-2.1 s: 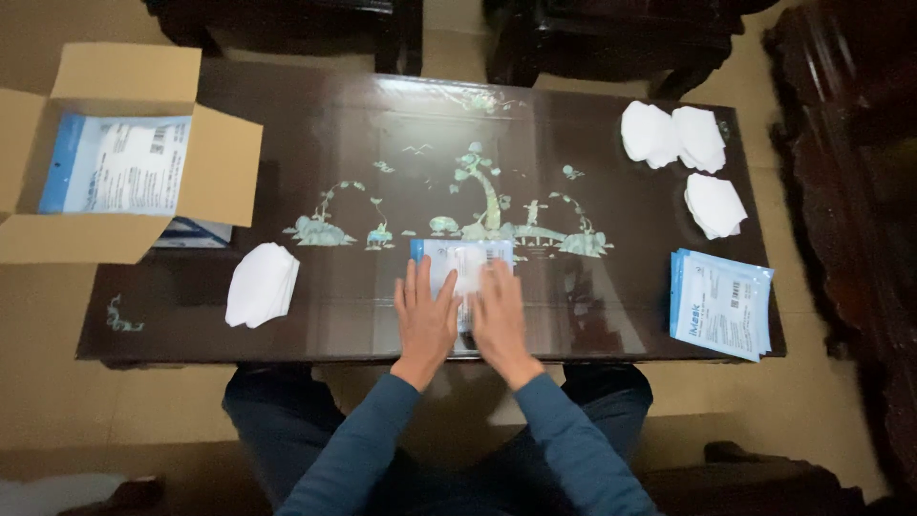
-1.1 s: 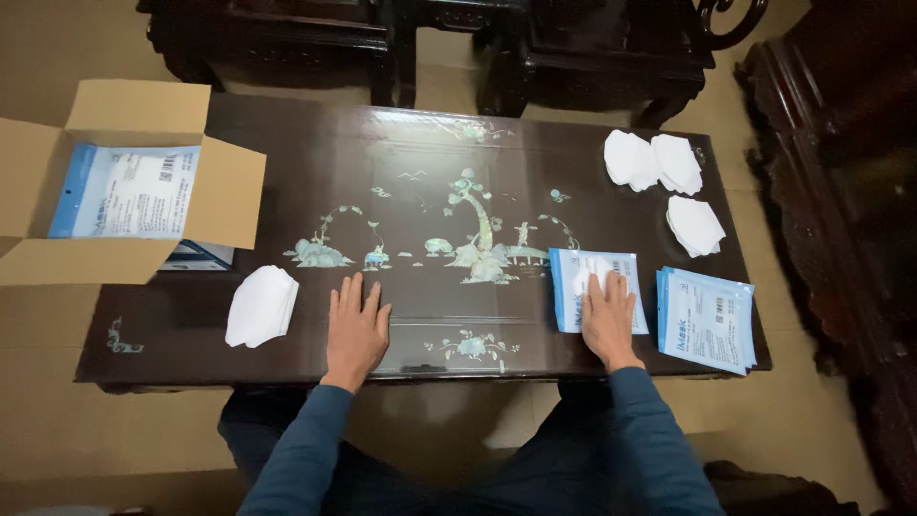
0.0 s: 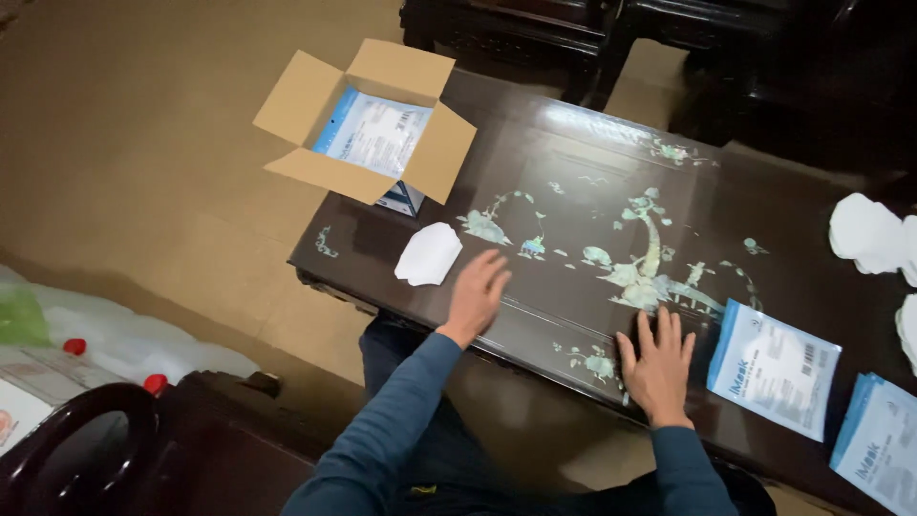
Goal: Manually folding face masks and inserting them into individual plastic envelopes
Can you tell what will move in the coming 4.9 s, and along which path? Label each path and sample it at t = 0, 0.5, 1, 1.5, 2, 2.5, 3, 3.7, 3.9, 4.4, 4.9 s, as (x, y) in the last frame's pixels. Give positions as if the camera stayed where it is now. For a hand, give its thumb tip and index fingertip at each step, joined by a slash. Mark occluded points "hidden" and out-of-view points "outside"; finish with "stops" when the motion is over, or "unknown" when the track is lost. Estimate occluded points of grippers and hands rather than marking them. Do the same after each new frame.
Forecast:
blue and clear plastic envelope: (774, 368) (774, 368) (774, 368) (774, 368) (774, 368) (774, 368) (774, 368) (774, 368) (771, 366) (727, 354) (713, 352)
white face mask: (427, 254) (427, 254) (423, 256) (473, 271) (597, 291) (592, 307) (576, 321) (570, 321) (569, 322) (572, 325) (575, 326)
left hand: (508, 273)/(505, 258) (425, 259)/(405, 245) (411, 257)/(392, 250) (447, 258)/(447, 254) (569, 296)/(566, 291) (580, 315)/(581, 307) (552, 272)/(566, 283) (588, 306)/(577, 300) (587, 308)/(577, 304) (591, 310)/(578, 307) (594, 312)/(581, 308)
right hand: (618, 336)/(640, 315) (617, 335)/(639, 315) (618, 333)/(639, 315) (624, 323)/(664, 308) (598, 317)/(599, 313) (600, 321)/(600, 315) (595, 323)/(603, 315) (661, 324)/(663, 323) (733, 347)/(761, 345) (669, 348)/(692, 349) (657, 356)/(666, 352)

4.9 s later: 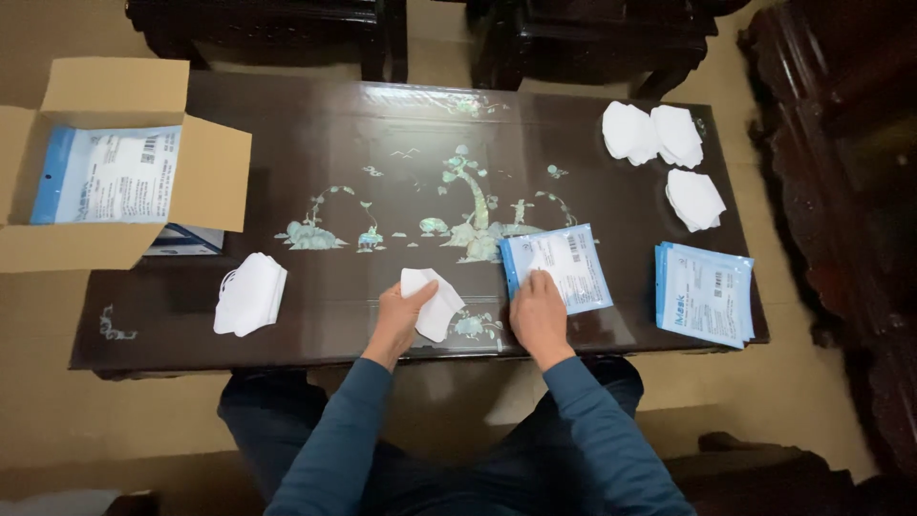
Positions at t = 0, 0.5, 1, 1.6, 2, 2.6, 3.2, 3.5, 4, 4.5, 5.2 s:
blue and clear plastic envelope: (555, 272) (556, 271) (512, 276) (501, 291) (494, 301) (472, 298) (469, 301) (460, 294) (451, 295) (460, 279) (466, 287)
white face mask: (433, 302) (432, 306) (465, 305) (454, 309) (458, 306) hidden hidden hidden hidden hidden hidden
left hand: (443, 283)/(432, 283) (443, 287)/(432, 287) (475, 289)/(469, 287) (461, 292)/(457, 297) (469, 273)/(474, 292) (467, 296)/(457, 296) (459, 297)/(452, 298) (454, 309)/(413, 282) (452, 306)/(413, 273) (440, 280)/(425, 261) (447, 304)/(441, 276)
right hand: (514, 296)/(520, 289) (521, 296)/(526, 292) (488, 310)/(489, 310) (473, 307)/(476, 305) (466, 314)/(466, 311) (495, 300)/(498, 292) (480, 311)/(490, 300) (491, 304)/(526, 277) (464, 309)/(463, 286) (483, 315)/(479, 289) (448, 321)/(461, 281)

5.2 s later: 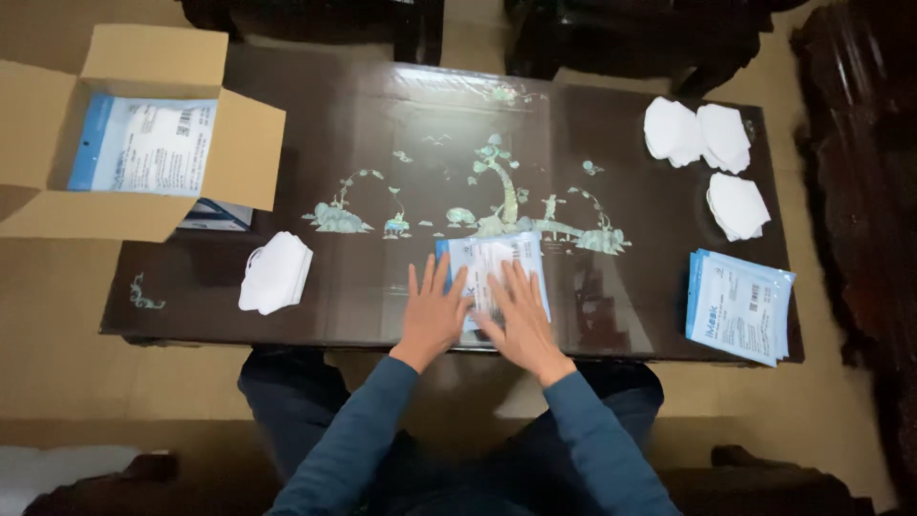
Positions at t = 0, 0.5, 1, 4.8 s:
blue and clear plastic envelope: (491, 282) (534, 278) (622, 272) (629, 277)
white face mask: (274, 272) (274, 272) (274, 272) (461, 292)
left hand: (471, 299)/(466, 270) (421, 287)/(411, 264) (421, 285)/(410, 265) (445, 277)/(437, 260)
right hand: (472, 316)/(487, 277) (519, 289)/(526, 263) (609, 279)/(615, 255) (471, 297)/(467, 288)

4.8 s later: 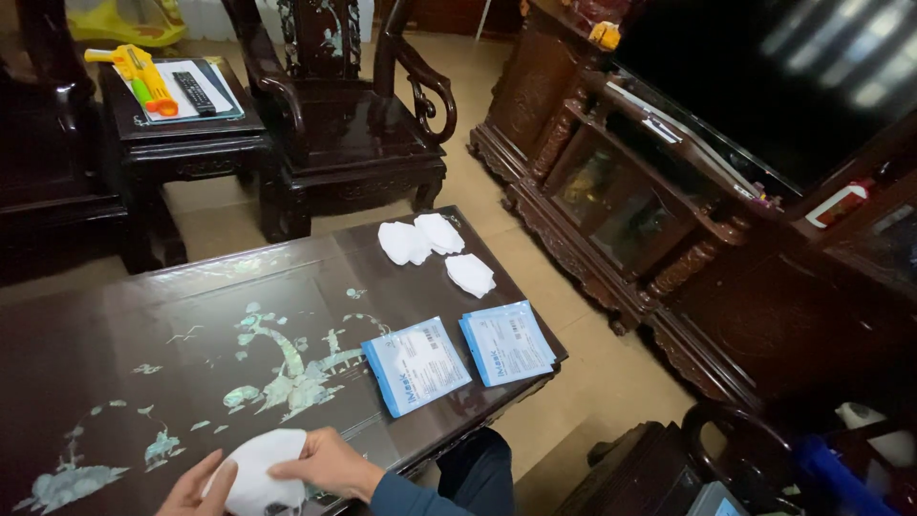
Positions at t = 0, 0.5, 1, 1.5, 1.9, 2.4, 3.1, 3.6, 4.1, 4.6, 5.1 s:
blue and clear plastic envelope: (415, 367) (415, 367) (415, 367) (415, 367) (415, 367) (415, 367) (418, 360) (422, 360) (364, 390) (346, 401) (341, 405)
white face mask: (264, 470) (254, 449) (253, 451) (259, 438) (274, 473) (268, 473) (250, 478) (250, 483) (297, 466) (304, 458) (311, 447)
left hand: (236, 464)/(223, 452) (250, 470)/(234, 503) (249, 473)/(240, 501) (259, 455)/(258, 453) (268, 483)/(266, 465) (261, 464)/(259, 459) (260, 465)/(252, 465) (258, 467)/(253, 469) (301, 448)/(295, 447) (308, 443)/(311, 451) (312, 433)/(317, 437)
right hand: (273, 469)/(267, 461) (270, 453)/(290, 459) (279, 465)/(281, 466) (271, 459)/(274, 452) (287, 444)/(286, 439) (284, 452)/(289, 440) (384, 383)/(405, 362) (392, 386)/(402, 379) (354, 431)/(358, 434) (336, 428)/(343, 426) (324, 444)/(335, 449)

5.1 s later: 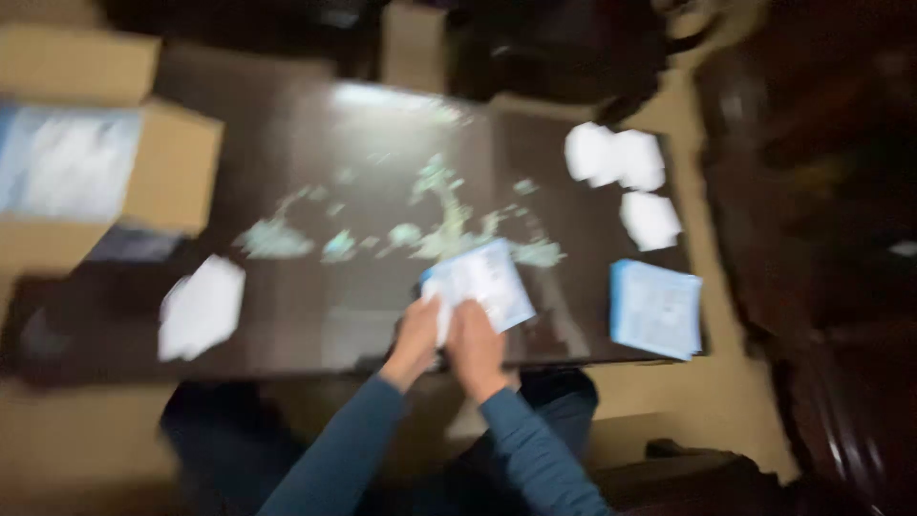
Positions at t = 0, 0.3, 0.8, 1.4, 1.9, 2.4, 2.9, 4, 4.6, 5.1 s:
blue and clear plastic envelope: (479, 288) (481, 297) (460, 300) (442, 309) (441, 305) (441, 307) (463, 304) (551, 284) stops
white face mask: (441, 310) (423, 301) hidden hidden hidden hidden hidden hidden hidden hidden
left hand: (442, 297)/(442, 301) (432, 308)/(423, 319) (442, 307)/(424, 314) (429, 303)/(420, 316) (424, 302)/(405, 317) (408, 303)/(409, 278) (367, 300)/(361, 283) (372, 304)/(365, 284) (223, 308)/(175, 302) (224, 311)/(175, 306)
right hand: (455, 314)/(460, 322) (448, 314)/(454, 326) (440, 333)/(435, 325) (466, 312)/(466, 297) (444, 303)/(467, 279) (437, 316)/(449, 289) (454, 308)/(466, 281) (531, 294)/(533, 271) (440, 312)/(448, 286) (440, 310)/(446, 286)

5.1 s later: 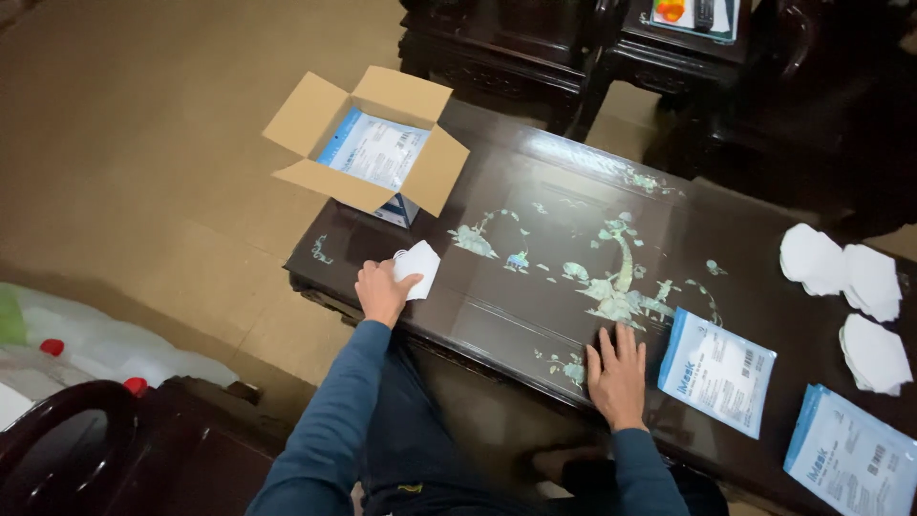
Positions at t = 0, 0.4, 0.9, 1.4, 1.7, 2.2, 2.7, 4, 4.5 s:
blue and clear plastic envelope: (716, 373) (716, 373) (716, 373) (716, 373) (716, 373) (716, 373) (716, 373) (716, 371) (641, 357)
white face mask: (415, 269) (406, 268) (463, 293) (568, 312) (568, 312) (554, 336) (553, 332) (554, 343) (583, 363)
left hand: (421, 280)/(392, 265) (398, 265)/(390, 260) (453, 279)/(448, 271) (553, 326)/(546, 323) (558, 332)/(554, 323) (546, 307)/(548, 303) (559, 322)/(549, 317) (563, 331)/(554, 328) (587, 349)/(581, 348)
right hand: (589, 349)/(600, 330) (590, 349)/(603, 331) (583, 331)/(594, 312) (570, 322)/(568, 331) (570, 334)/(571, 332) (564, 337)/(570, 331) (649, 335)/(658, 331) (680, 373)/(684, 376) (624, 367)/(622, 366)

